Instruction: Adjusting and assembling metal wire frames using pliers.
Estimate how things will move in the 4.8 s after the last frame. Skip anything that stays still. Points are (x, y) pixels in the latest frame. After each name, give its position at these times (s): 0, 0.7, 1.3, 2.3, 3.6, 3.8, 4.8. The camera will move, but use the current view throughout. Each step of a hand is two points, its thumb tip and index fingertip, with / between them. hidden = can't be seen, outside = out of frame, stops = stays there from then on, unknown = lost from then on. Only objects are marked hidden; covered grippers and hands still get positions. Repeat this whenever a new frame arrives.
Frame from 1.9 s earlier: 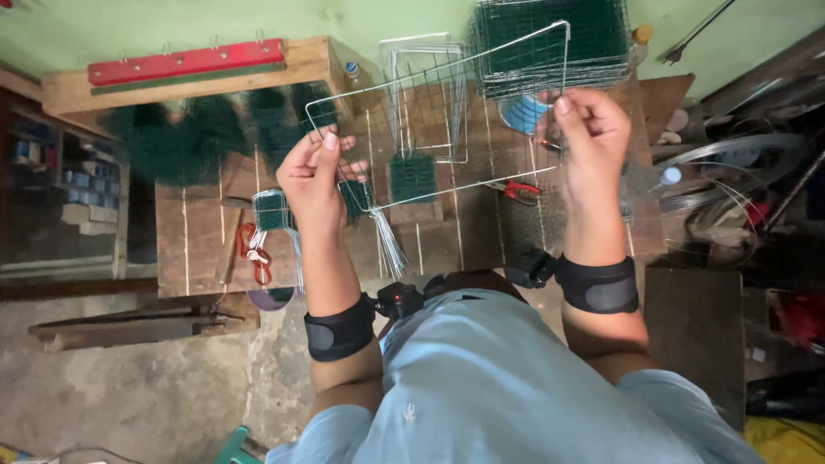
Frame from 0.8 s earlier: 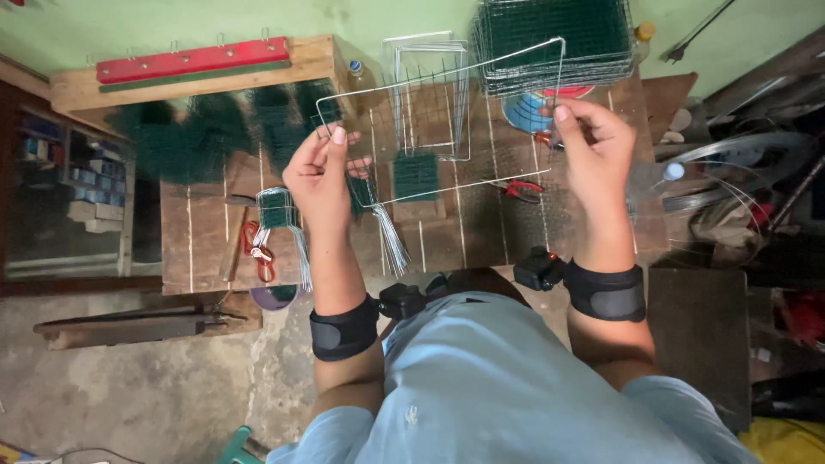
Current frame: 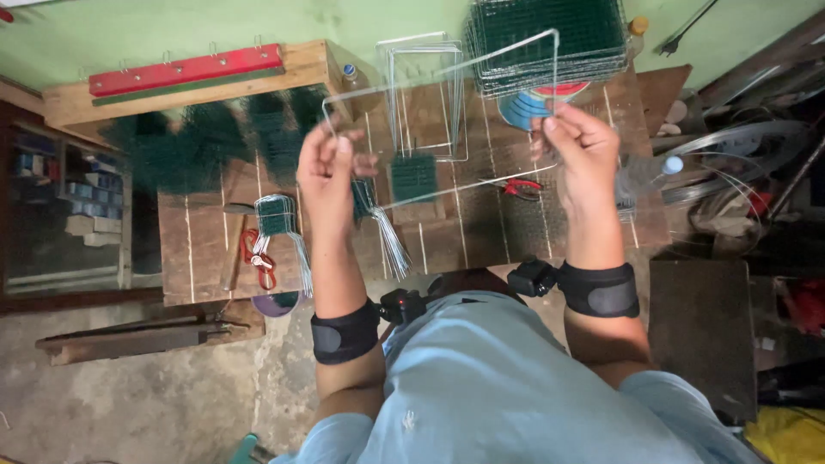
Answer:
rectangular wire frame with mesh: (449, 124) (466, 95) (459, 98) (480, 104) (456, 123) (454, 119) (489, 99)
left hand: (345, 143)/(340, 124) (362, 142)/(361, 131) (367, 152)/(364, 138) (383, 147)/(380, 131) (376, 179)/(364, 155) (370, 177)/(359, 154) (394, 158)/(382, 131)
right hand: (550, 123)/(548, 106) (578, 108)/(582, 99) (558, 103)/(565, 91) (588, 113)/(581, 112) (567, 134)/(564, 119) (567, 126)/(571, 108) (618, 114)/(609, 106)

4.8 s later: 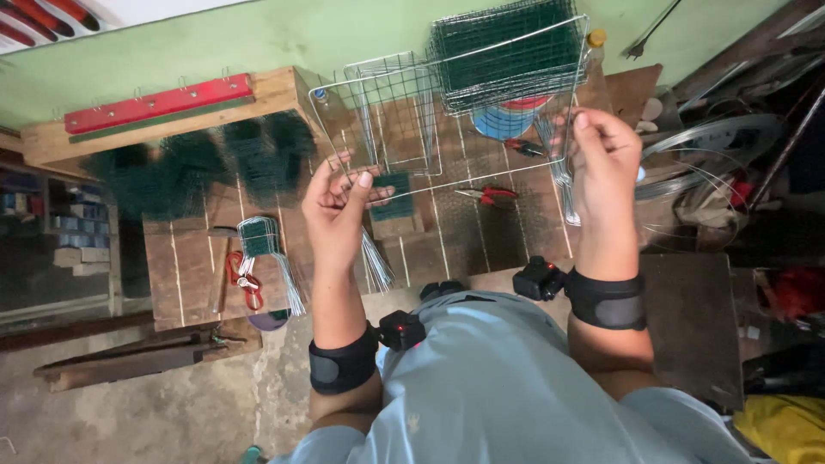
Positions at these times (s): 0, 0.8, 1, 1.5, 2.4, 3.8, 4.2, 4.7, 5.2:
rectangular wire frame with mesh: (454, 113) (450, 116) (445, 115) (430, 102) (434, 109) (441, 109) (441, 112) (432, 122) (437, 120)
left hand: (365, 179)/(351, 152) (365, 175)/(352, 150) (355, 175)/(342, 150) (347, 172)/(332, 149) (350, 168)/(336, 147) (355, 178)/(341, 157) (363, 183)/(351, 162) (349, 188)/(336, 169) (357, 188)/(343, 168)
right hand: (582, 119)/(573, 112) (557, 116)/(558, 112) (560, 115)/(555, 110) (563, 121)/(553, 114) (544, 135)/(551, 118) (573, 136)/(563, 129) (564, 126)/(572, 115) (561, 135)/(544, 131) (556, 137)/(555, 135)

